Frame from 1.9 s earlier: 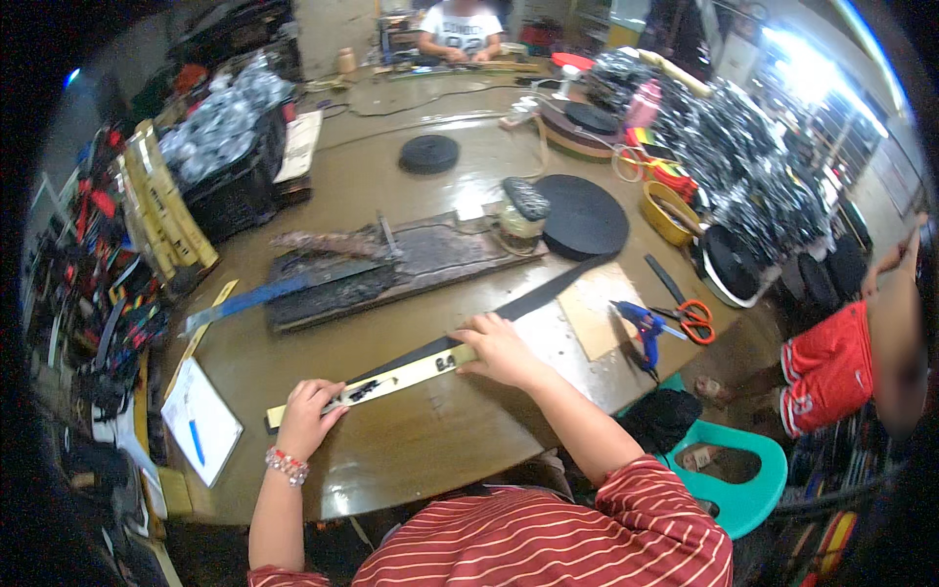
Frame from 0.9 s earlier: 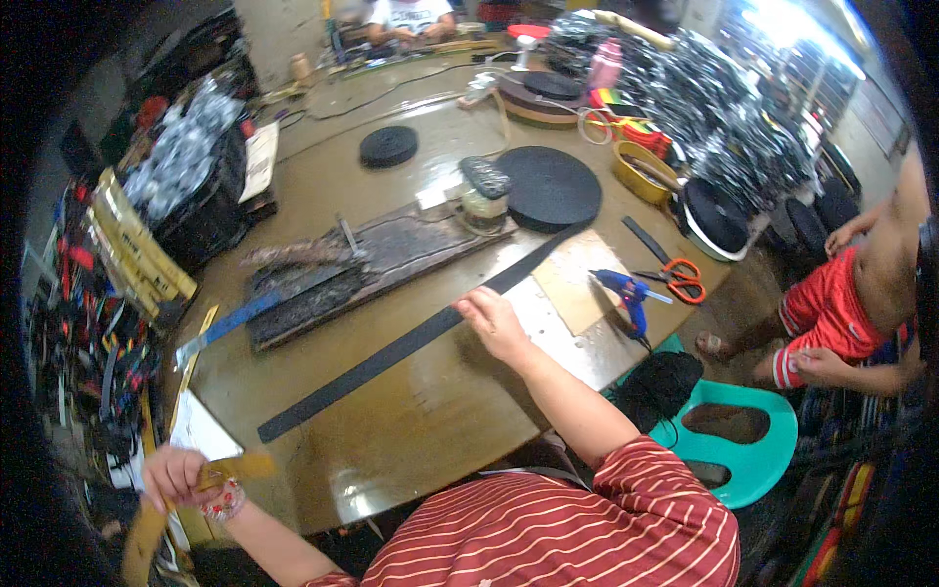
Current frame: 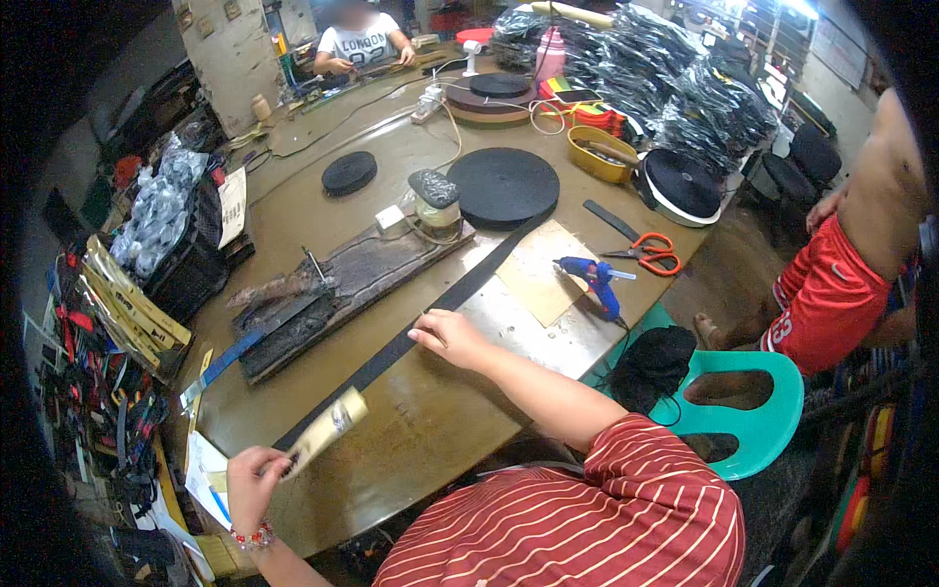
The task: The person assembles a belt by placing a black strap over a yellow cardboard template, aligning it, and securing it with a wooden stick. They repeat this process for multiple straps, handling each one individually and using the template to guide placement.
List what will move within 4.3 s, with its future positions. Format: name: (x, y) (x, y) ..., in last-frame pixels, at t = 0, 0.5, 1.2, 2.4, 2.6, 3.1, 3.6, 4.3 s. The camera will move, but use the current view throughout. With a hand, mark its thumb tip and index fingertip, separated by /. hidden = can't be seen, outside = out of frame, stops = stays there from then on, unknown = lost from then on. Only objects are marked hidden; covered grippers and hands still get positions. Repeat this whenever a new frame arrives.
yellow cardboard template marked B.9: (301, 452) (236, 531) (343, 436) (280, 454) (314, 425) (349, 409) (291, 448) (357, 441)
black webbing strap: (403, 343) (402, 344) (426, 319) (426, 319) (426, 319) (426, 319) (411, 331) (409, 333)
thin wooden stick: hidden hidden hidden (336, 401) (360, 381) hidden hidden hidden
left hand: (257, 471)/(258, 474) (179, 548)/(193, 556) (306, 442)/(298, 435) (354, 424)/(351, 418) (386, 445)/(381, 440) (338, 422)/(334, 415) (264, 472)/(262, 486) (337, 439)/(338, 437)
right hand: (411, 335)/(420, 333) (413, 336)/(419, 334) (359, 403)/(358, 386) (351, 436)/(353, 417) (376, 415)/(380, 397) (405, 384)/(411, 363) (447, 301)/(456, 297) (453, 302)/(455, 297)

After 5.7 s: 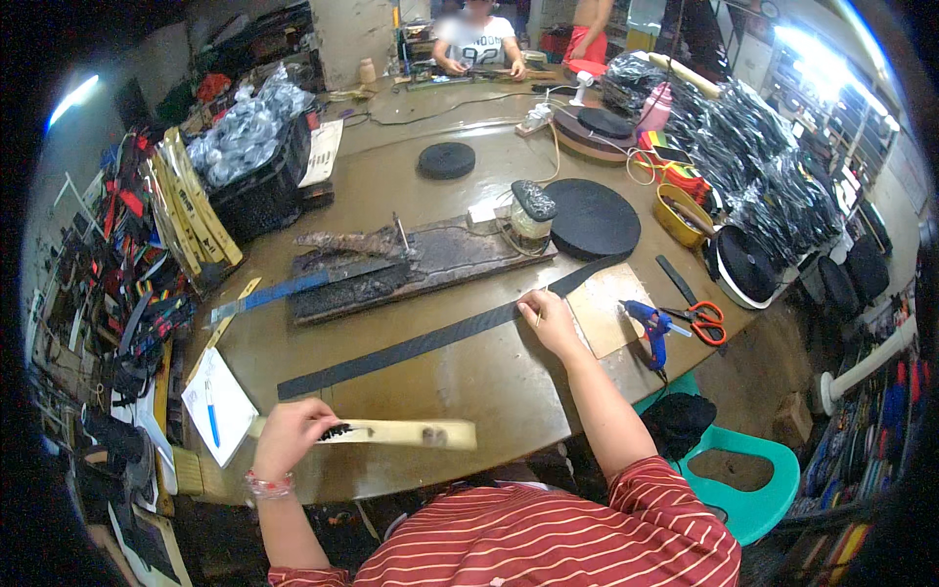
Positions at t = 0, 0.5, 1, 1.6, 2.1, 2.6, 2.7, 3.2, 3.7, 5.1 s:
yellow cardboard template marked B.9: (361, 431) (373, 415) (385, 361) (378, 362) (370, 364) (361, 366) (352, 371) (338, 378) (358, 367) (312, 389)
black webbing strap: (448, 335) (431, 340) (501, 308) stops
thin wooden stick: hidden (541, 303) (466, 307) (497, 301) (492, 299) (355, 353) (338, 359) (318, 376) (346, 330) hidden
left hand: (310, 419)/(308, 421) (354, 413)/(348, 410) (376, 347)/(369, 347) (334, 388)/(331, 372) (324, 415)/(316, 390) (329, 415)/(322, 388) (329, 414)/(322, 388) (332, 415)/(332, 385) (332, 410)/(329, 388) (336, 421)/(340, 392)
right hand: (520, 307)/(524, 305) (514, 308)/(516, 303) (463, 345)/(447, 324) (482, 340)/(471, 315) (477, 335)/(468, 316) (345, 363)/(342, 356) (332, 369)/(332, 364) (322, 374)/(321, 369) (340, 348)/(340, 342) (322, 391)/(311, 388)

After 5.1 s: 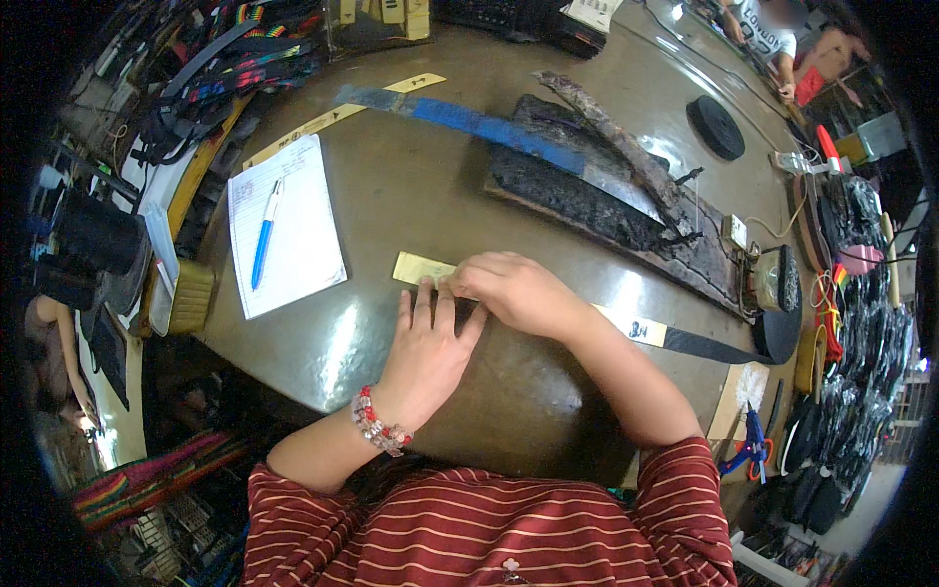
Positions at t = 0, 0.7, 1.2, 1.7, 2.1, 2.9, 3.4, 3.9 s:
yellow cardboard template marked B.9: (440, 274) (471, 287) (429, 275) (544, 300) (542, 292) (541, 294) (579, 311) (462, 281)
thin wooden stick: hidden hidden hidden (755, 381) (744, 398) (771, 374) hidden hidden
left hand: (453, 336)/(479, 302) (452, 337)/(483, 297) (457, 337)/(480, 301) (425, 319)/(468, 288) (421, 311)/(463, 281) (430, 313)/(466, 282) (451, 326)/(477, 294) (454, 334)/(476, 299)
right hand: (465, 299)/(451, 286) (474, 284)/(474, 277) (457, 283)/(449, 270) (744, 372)/(745, 367) (732, 395)/(733, 395) (760, 373)/(760, 370) (479, 289)/(472, 280) (476, 298)/(461, 284)

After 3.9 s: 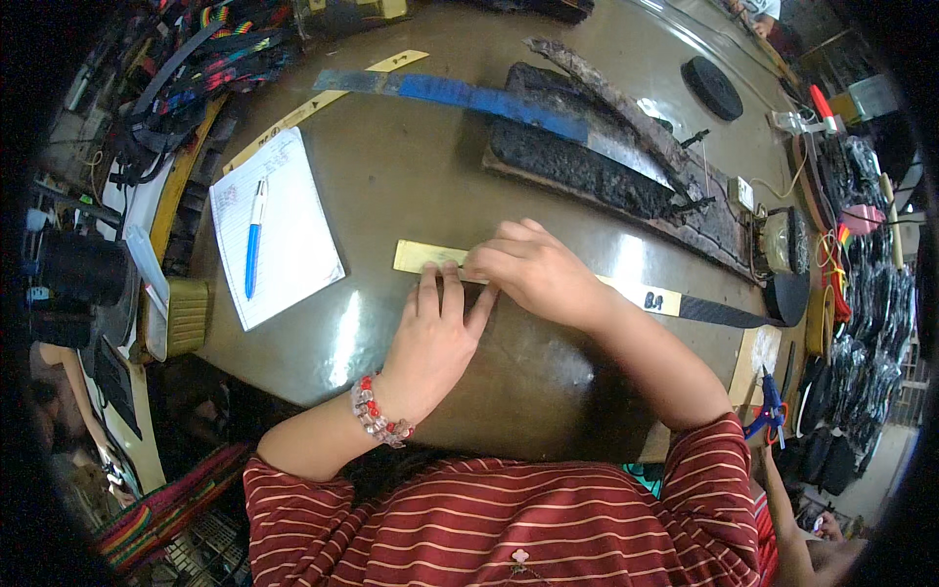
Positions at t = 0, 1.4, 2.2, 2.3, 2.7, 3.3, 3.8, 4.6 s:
yellow cardboard template marked B.9: (467, 264) (521, 276) (521, 277) (518, 275) (519, 273) (555, 273) (552, 263) (551, 262)
thin wooden stick: hidden (534, 252) (527, 263) (533, 256) (531, 249) (792, 371) (746, 371) (751, 372)
left hand: (464, 321)/(484, 281) (460, 313)/(509, 279) (460, 313)/(512, 278) (459, 313)/(510, 278) (457, 310)/(508, 276) (437, 297)/(493, 268) (429, 285)/(490, 257) (430, 290)/(488, 259)
right hand: (484, 282)/(467, 268) (532, 269)/(532, 264) (528, 269)/(535, 267) (525, 274)/(530, 264) (524, 271)/(530, 264) (781, 357)/(788, 353) (743, 367)/(749, 367) (740, 378)/(743, 377)

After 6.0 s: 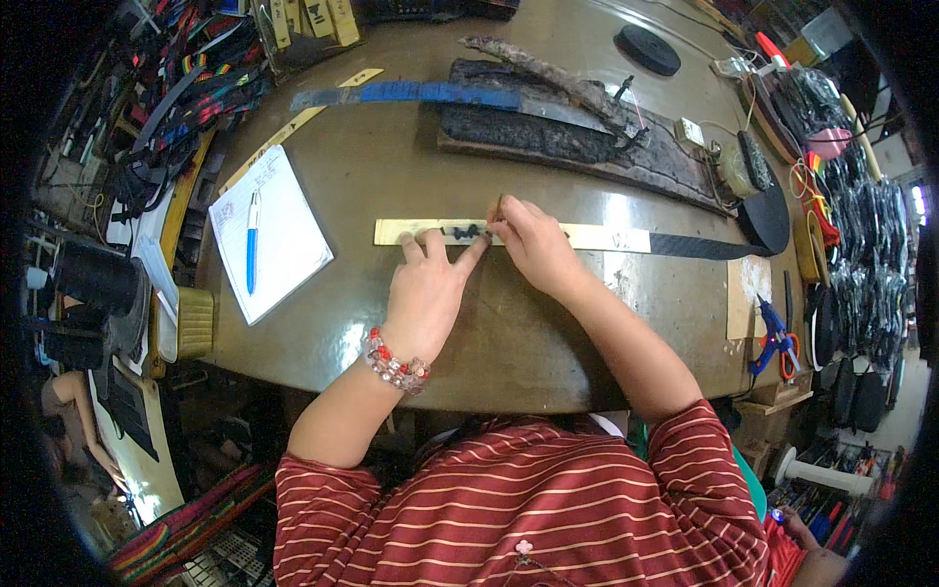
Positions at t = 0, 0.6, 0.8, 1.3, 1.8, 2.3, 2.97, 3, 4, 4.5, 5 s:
yellow cardboard template marked B.9: (490, 232) (514, 232) (516, 232) (516, 228) (514, 219) (511, 220) (511, 220) (509, 220) (523, 229) (516, 227) (513, 228)
thin wooden stick: (497, 210) (601, 226) hidden hidden hidden hidden hidden hidden (573, 200) (563, 209) hidden
left hand: (440, 271)/(475, 235) (430, 265)/(474, 237) (425, 262)/(473, 235) (451, 244)/(468, 228) (508, 251)/(521, 234) (510, 255)/(516, 238) (504, 255)/(511, 241) (503, 255)/(510, 241) (521, 263)/(532, 246) (525, 261)/(532, 248) (514, 265)/(533, 243)
right hand: (501, 221)/(503, 215) (591, 241)/(595, 235) (703, 276)/(709, 267) (550, 222)/(545, 214) (524, 219)/(532, 212) (526, 214)/(535, 211) (529, 212)/(538, 209) (529, 212)/(538, 209) (561, 216)/(567, 209) (560, 222)/(565, 216) (549, 228)/(551, 218)

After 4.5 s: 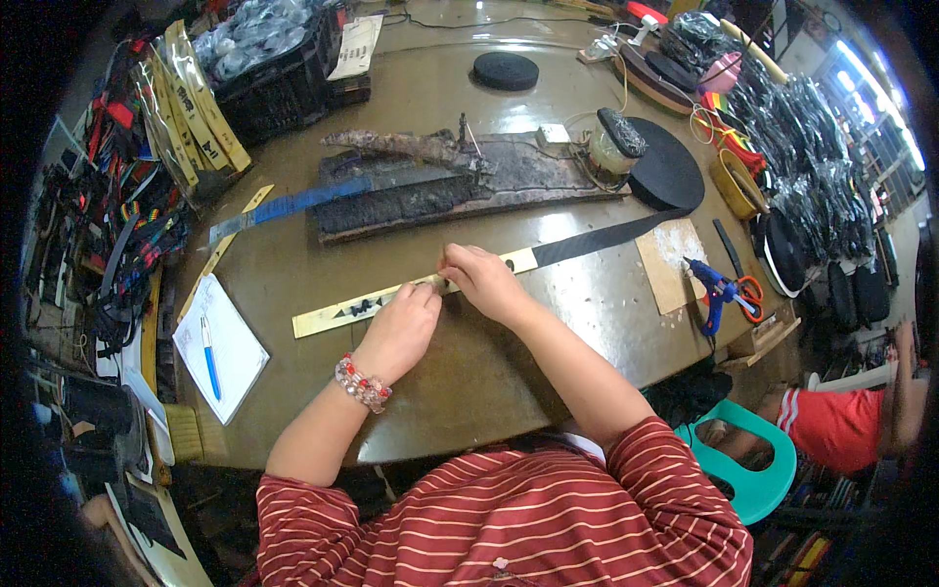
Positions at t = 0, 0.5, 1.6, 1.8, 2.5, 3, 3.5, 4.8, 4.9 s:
yellow cardboard template marked B.9: (414, 288) (412, 291) (412, 292) (413, 293) (413, 291) (416, 290) (474, 364) stops
black webbing strap: (562, 249) (562, 249) (562, 249) (562, 249) (562, 249) (562, 249) (502, 245) (465, 142) (465, 142)
thin wooden stick: (445, 258) hidden (548, 212) (533, 221) (531, 225) (627, 213) (581, 240) (526, 129) (525, 130)
left hand: (426, 316)/(430, 302) (417, 322)/(430, 297) (456, 283)/(498, 249) (459, 288)/(507, 260) (458, 288)/(501, 260) (434, 285)/(417, 270) (516, 304)/(504, 288) (441, 144)/(430, 149) (440, 145)/(429, 149)
right hand: (446, 271)/(449, 264) (437, 280)/(436, 270) (535, 232)/(538, 225) (529, 241)/(533, 235) (528, 249)/(530, 242) (599, 204)/(606, 208) (563, 233)/(564, 214) (485, 138)/(497, 148) (486, 139)/(498, 151)

